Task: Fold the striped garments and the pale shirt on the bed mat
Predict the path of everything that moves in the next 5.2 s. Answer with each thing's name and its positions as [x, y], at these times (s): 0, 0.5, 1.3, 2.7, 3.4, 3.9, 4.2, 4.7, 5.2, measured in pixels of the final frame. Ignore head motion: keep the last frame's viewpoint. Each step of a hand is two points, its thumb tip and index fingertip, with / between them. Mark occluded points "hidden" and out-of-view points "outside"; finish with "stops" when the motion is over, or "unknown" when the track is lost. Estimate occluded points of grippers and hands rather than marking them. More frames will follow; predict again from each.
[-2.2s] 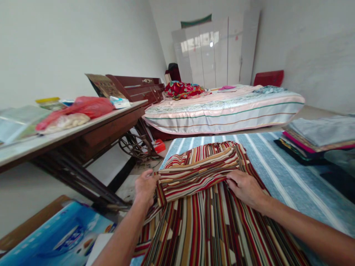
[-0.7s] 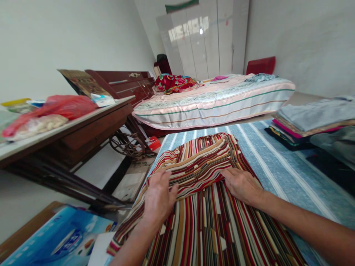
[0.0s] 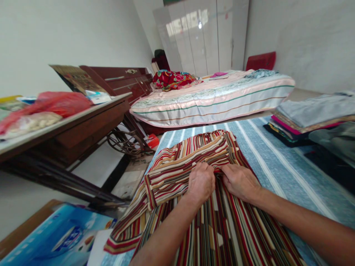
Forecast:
red and tan striped shirt: [211, 207] [214, 209] [207, 218] [202, 204] [201, 203] [201, 202] [201, 203] [205, 223] [201, 201]
left hand: [211, 174]/[212, 176] [212, 181]/[214, 183] [220, 183]/[220, 185] [151, 175]/[146, 185] unknown
right hand: [228, 174]/[224, 175] [228, 172]/[228, 175] [225, 168]/[224, 173] [224, 178]/[226, 183] [224, 178]/[225, 181] [223, 178]/[222, 179] [223, 178]/[221, 178] [224, 178]/[223, 178] [228, 163]/[224, 155]

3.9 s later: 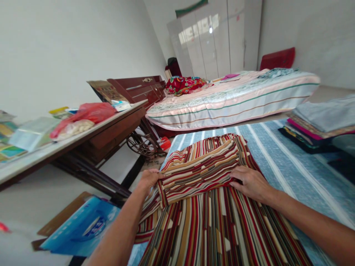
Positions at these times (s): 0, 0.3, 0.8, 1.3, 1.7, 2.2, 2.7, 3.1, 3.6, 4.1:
red and tan striped shirt: [210, 203] [209, 205] [212, 223] [209, 203] [211, 206] [212, 206] [210, 195] [205, 185] [203, 188] [203, 188]
left hand: [165, 175]/[161, 175] [164, 168]/[158, 168] [227, 189]/[232, 174] [275, 254]/[277, 224] [265, 259]/[261, 238] [256, 265]/[258, 247] [238, 228]/[239, 218] [238, 217]/[226, 191] [239, 218]/[224, 188] [240, 217]/[229, 193]
right hand: [232, 182]/[232, 182] [232, 181]/[230, 181] [234, 182]/[232, 181] [238, 167]/[234, 159] [239, 169]/[235, 162] [239, 170]/[234, 163] [239, 169]/[234, 162] [231, 160]/[230, 158] [219, 142]/[221, 142] [221, 138]/[222, 138]

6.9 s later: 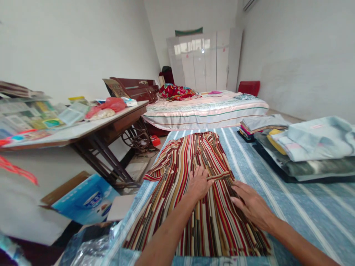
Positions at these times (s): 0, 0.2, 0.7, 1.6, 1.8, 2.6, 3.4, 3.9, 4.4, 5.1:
left hand: [213, 180]/[208, 171] [225, 195]/[220, 180] [219, 206]/[217, 204] [224, 226]/[217, 209] [222, 228]/[215, 208] [223, 234]/[215, 209] [234, 234]/[225, 206] [233, 238]/[225, 207] [232, 236]/[224, 209] [230, 233]/[225, 211]
right hand: [234, 199]/[230, 189] [249, 212]/[245, 201] [259, 241]/[252, 225] [262, 248]/[254, 230] [265, 247]/[254, 235] [270, 256]/[255, 242] [245, 242]/[239, 216] [240, 244]/[237, 215] [241, 262]/[235, 226] outside/[236, 230]

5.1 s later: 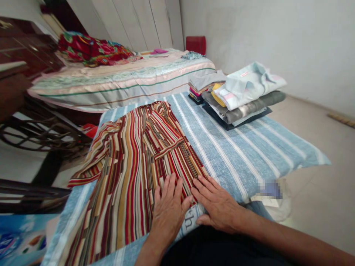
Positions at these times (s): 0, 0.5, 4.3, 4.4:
red and tan striped shirt: [141, 163] [141, 163] [152, 173] [157, 173]

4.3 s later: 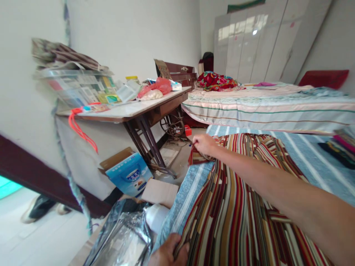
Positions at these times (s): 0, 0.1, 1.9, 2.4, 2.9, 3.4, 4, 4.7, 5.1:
red and tan striped shirt: [247, 207] [248, 210] [294, 217] [292, 215] [294, 214] [293, 214] [300, 220] [308, 223] [308, 223]
right hand: [197, 133]/[198, 135] [218, 121]/[219, 120] [317, 155]/[318, 150] [272, 167]/[263, 164] [268, 153]/[259, 151] [274, 165]/[266, 162] [266, 168]/[261, 160] outside outside

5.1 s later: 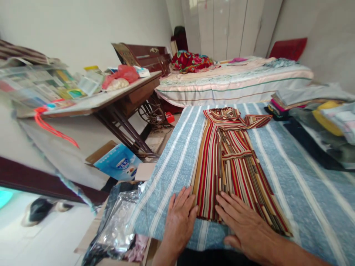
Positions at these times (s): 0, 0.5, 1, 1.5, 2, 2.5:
left hand: [193, 207]/[197, 197] [192, 206]/[196, 196] [192, 202]/[192, 193] [187, 192]/[185, 188] [193, 197]/[190, 199] [188, 222]/[189, 198]
right hand: [228, 241]/[214, 208] [237, 249]/[227, 228] [258, 239]/[249, 228] [237, 232]/[229, 223] stops

